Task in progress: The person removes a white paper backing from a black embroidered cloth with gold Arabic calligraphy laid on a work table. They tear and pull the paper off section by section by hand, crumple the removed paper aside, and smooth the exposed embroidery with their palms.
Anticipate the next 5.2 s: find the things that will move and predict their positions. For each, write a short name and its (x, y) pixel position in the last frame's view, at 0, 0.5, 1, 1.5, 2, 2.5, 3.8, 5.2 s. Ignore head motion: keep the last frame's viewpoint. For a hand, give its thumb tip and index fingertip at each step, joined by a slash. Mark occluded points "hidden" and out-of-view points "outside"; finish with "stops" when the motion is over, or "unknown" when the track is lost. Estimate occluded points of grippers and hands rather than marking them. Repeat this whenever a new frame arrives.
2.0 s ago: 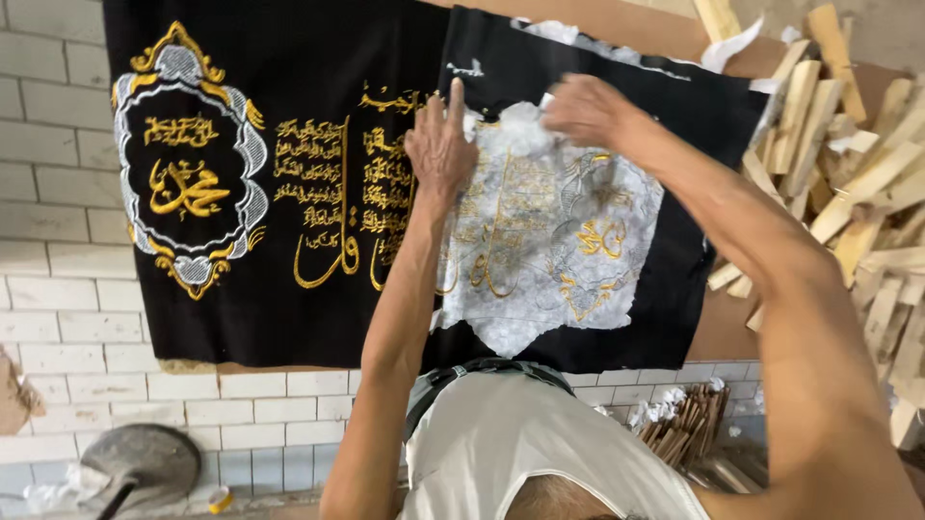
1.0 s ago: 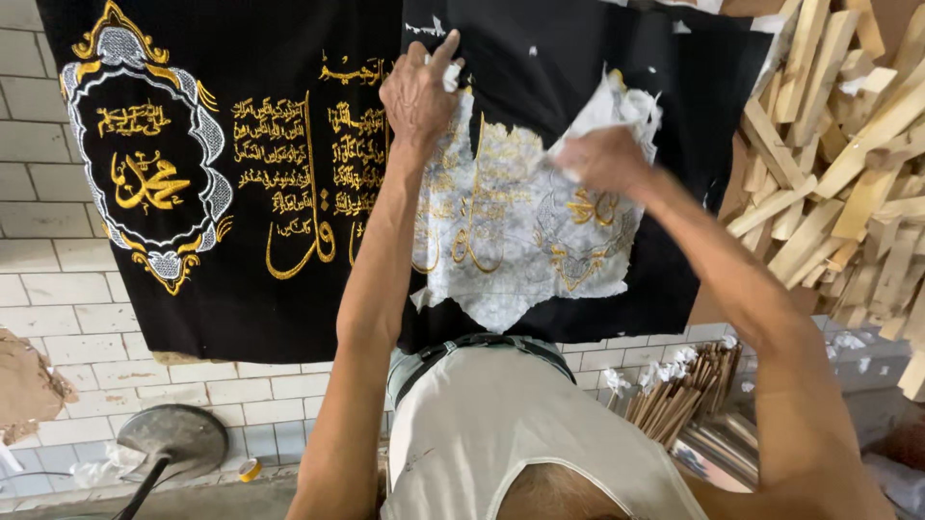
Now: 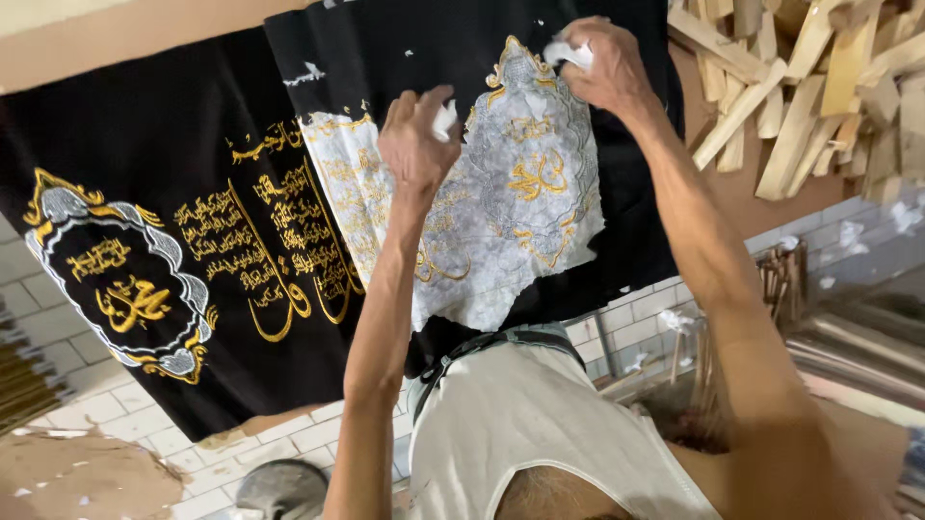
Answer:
torn white backing paper wad: (568, 55) (453, 185) (406, 296) (406, 279) (408, 277) (377, 315) (431, 308) (398, 309)
left hand: (453, 122)/(445, 85) (452, 173)/(443, 171) (430, 325)/(425, 302) (439, 318)/(426, 274) (442, 317)/(430, 271) (399, 326)/(376, 291) (444, 329)/(422, 303) (410, 316)/(400, 274)
right hand: (573, 60)/(571, 36) (491, 209)/(485, 179) (480, 336)/(471, 292) (476, 310)/(470, 282) (490, 241)/(487, 242) (546, 238)/(554, 234) (446, 266)/(444, 263) (483, 240)/(495, 244)

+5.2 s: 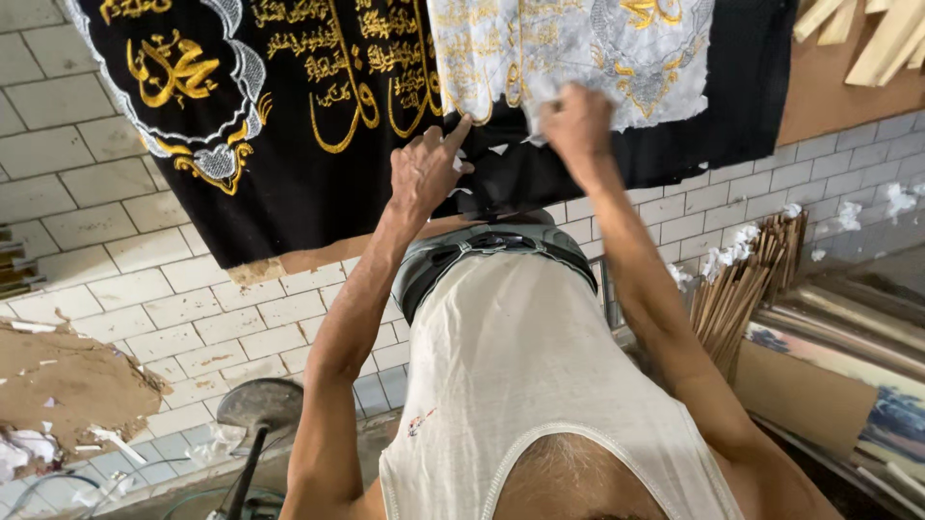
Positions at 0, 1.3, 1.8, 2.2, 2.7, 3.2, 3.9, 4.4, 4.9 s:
torn white backing paper wad: (457, 162) (484, 153) (522, 137) (517, 138) (527, 103) (523, 99) (542, 116) (578, 141) (583, 141)
left hand: (467, 173)/(466, 117) (472, 155)/(490, 95) (522, 145)/(533, 87) (519, 148)/(532, 86) (521, 100)/(539, 26) (521, 103)/(530, 33) (543, 122)/(568, 66) (583, 154)/(606, 98) (588, 153)/(610, 106)
right hand: (551, 102)/(563, 107) (541, 151)/(555, 144) (559, 140)/(568, 109) (584, 68)/(589, 66) (552, 75)/(563, 63) (635, 77)/(644, 77) (727, 123)/(738, 118) (601, 135)/(630, 110) (666, 117)/(676, 112)

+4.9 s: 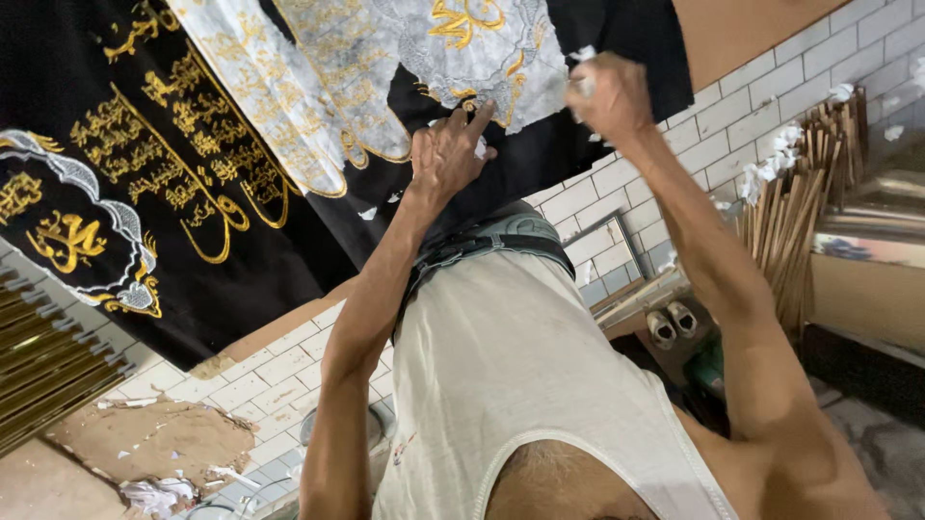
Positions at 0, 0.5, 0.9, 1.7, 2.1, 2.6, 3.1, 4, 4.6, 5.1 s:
torn white backing paper wad: (480, 147) (488, 142) (500, 135) (494, 110) (578, 119) (544, 107) (494, 137) (496, 132) (499, 132) (474, 144)
left hand: (493, 155)/(493, 104) (480, 147)/(497, 112) (485, 145)/(502, 80) (485, 122)/(502, 74) (549, 44)/outside (559, 135)/(553, 69) (471, 146)/(499, 96) (477, 140)/(494, 79) (480, 134)/(500, 78) (479, 107)/(468, 113)
right hand: (561, 92)/(571, 83) (573, 68)/(583, 70) (534, 103)/(565, 72) (568, 74)/(581, 76) (560, 103)/(576, 108) (559, 88)/(542, 67) (540, 94)/(533, 69) (538, 69)/(542, 66) outside (507, 128)/(474, 117)

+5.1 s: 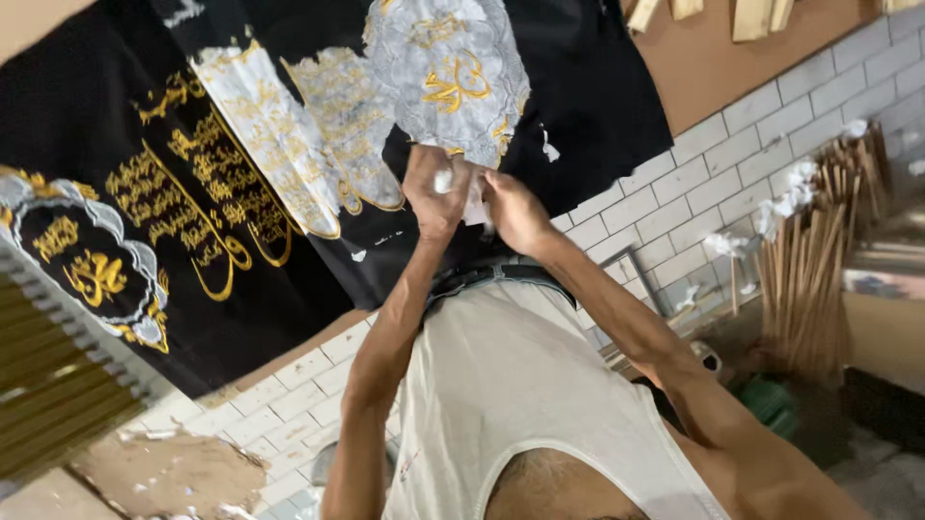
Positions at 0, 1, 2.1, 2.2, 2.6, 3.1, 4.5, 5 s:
black cloth with gold calligraphy: (412, 116) (412, 116) (412, 116) (412, 116) (412, 116) (408, 93) (176, 296) (176, 296)
torn white backing paper wad: (462, 191) (555, 164) hidden hidden (858, 171) hidden hidden hidden
left hand: (466, 157)/(456, 163) (517, 155)/(537, 117) (432, 107)/(370, 25) (428, 101)/(360, 15) (384, 42)/outside (414, 174)/(399, 152) (149, 306)/(112, 292) (366, 231)/(331, 186)
right hand: (494, 176)/(465, 166) (544, 163)/(545, 157) (846, 177)/(837, 172) (859, 194)/(851, 185) (733, 116)/(724, 100) (551, 16)/outside (431, 207)/(412, 174) (397, 224)/(367, 195)

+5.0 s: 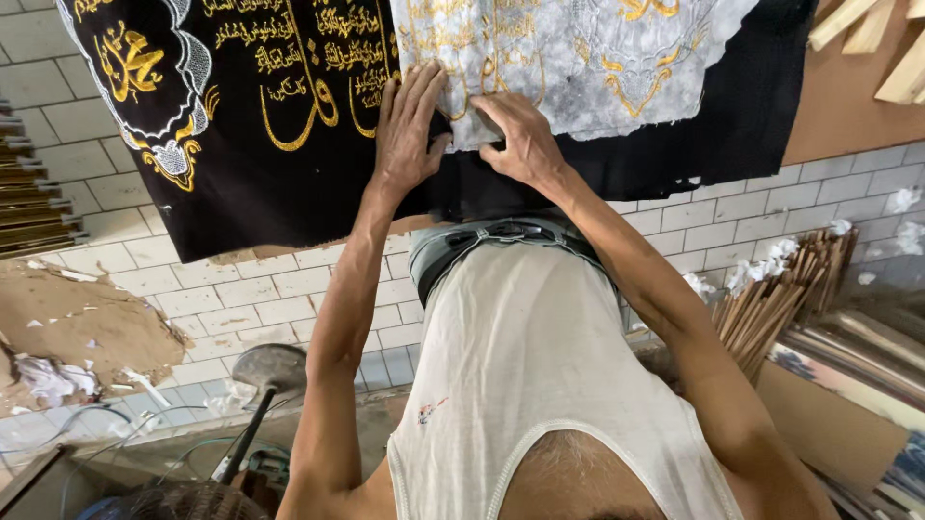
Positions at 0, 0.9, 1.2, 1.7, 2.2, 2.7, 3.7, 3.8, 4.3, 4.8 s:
torn white backing paper wad: (474, 130) (447, 140) (451, 147) (461, 136) (499, 119) (487, 131) (533, 73) (554, 108) (599, 100) (556, 89)
left hand: (444, 139)/(439, 75) (452, 200)/(423, 101) (453, 200)/(426, 100) (474, 174)/(433, 92) (475, 175)/(432, 91) (494, 174)/(448, 82) (527, 153)/(515, 90) (529, 153)/(517, 90) (529, 150)/(516, 83) (536, 117)/(546, 83)
right hand: (485, 145)/(474, 100) (449, 152)/(451, 136) (465, 168)/(478, 166) (477, 126)/(462, 127) (520, 94)/(532, 102) (499, 123)/(500, 124) (535, 74)/(536, 61) (535, 47)/(539, 44) (619, 64)/(629, 66) (568, 111)/(586, 90)

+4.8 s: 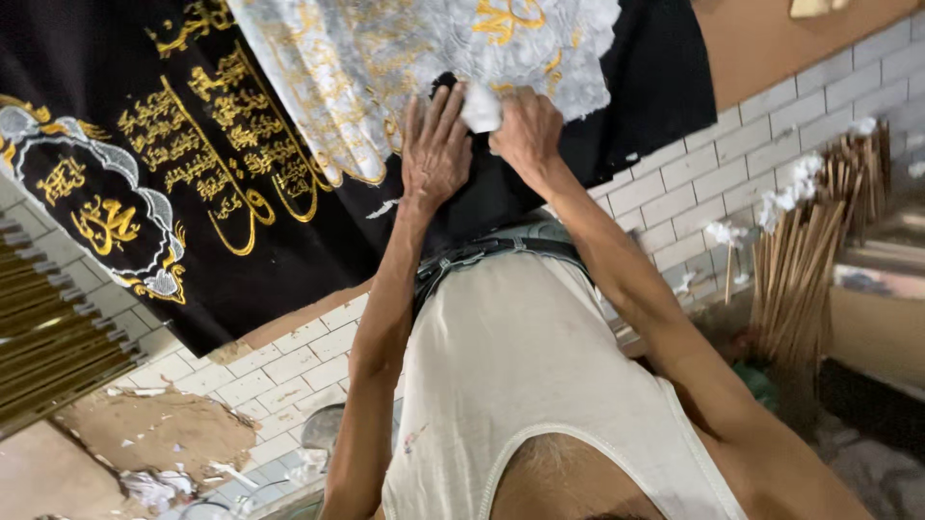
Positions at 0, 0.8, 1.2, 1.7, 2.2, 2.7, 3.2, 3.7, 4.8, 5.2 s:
torn white backing paper wad: (481, 108) (617, 70) (536, 111) (607, 56) (600, 82) (595, 105) (593, 107) (588, 107) (583, 123) (590, 126)
left hand: (469, 141)/(466, 109) (514, 161)/(512, 97) (521, 187)/(520, 104) (521, 187)/(522, 106) (523, 183)/(521, 105) (527, 151)/(525, 134) (523, 151)/(517, 138) (517, 146)/(513, 140) (486, 167)/(481, 140) (447, 205)/(424, 163)
right hand: (500, 124)/(509, 101) (589, 83)/(589, 89) (533, 129)/(553, 116) (595, 81)/(613, 57) unknown

